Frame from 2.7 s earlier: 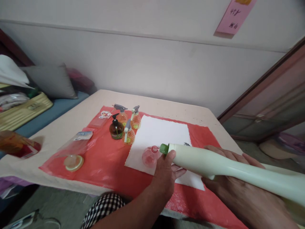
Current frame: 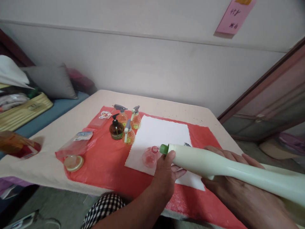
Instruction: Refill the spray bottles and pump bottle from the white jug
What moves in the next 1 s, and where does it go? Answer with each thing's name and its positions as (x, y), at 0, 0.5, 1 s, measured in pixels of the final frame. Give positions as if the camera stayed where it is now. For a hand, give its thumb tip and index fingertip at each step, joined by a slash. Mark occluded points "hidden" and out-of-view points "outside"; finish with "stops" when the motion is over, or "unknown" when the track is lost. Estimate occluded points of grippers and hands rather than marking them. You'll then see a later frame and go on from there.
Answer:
white jug with green spout: (229, 170) (229, 167) (211, 139)
left hand: (172, 151)/(174, 149) (174, 150)/(174, 148) (192, 171)/(185, 165)
right hand: (214, 168)/(203, 152) (211, 168)/(200, 159) (200, 141)/(205, 133)

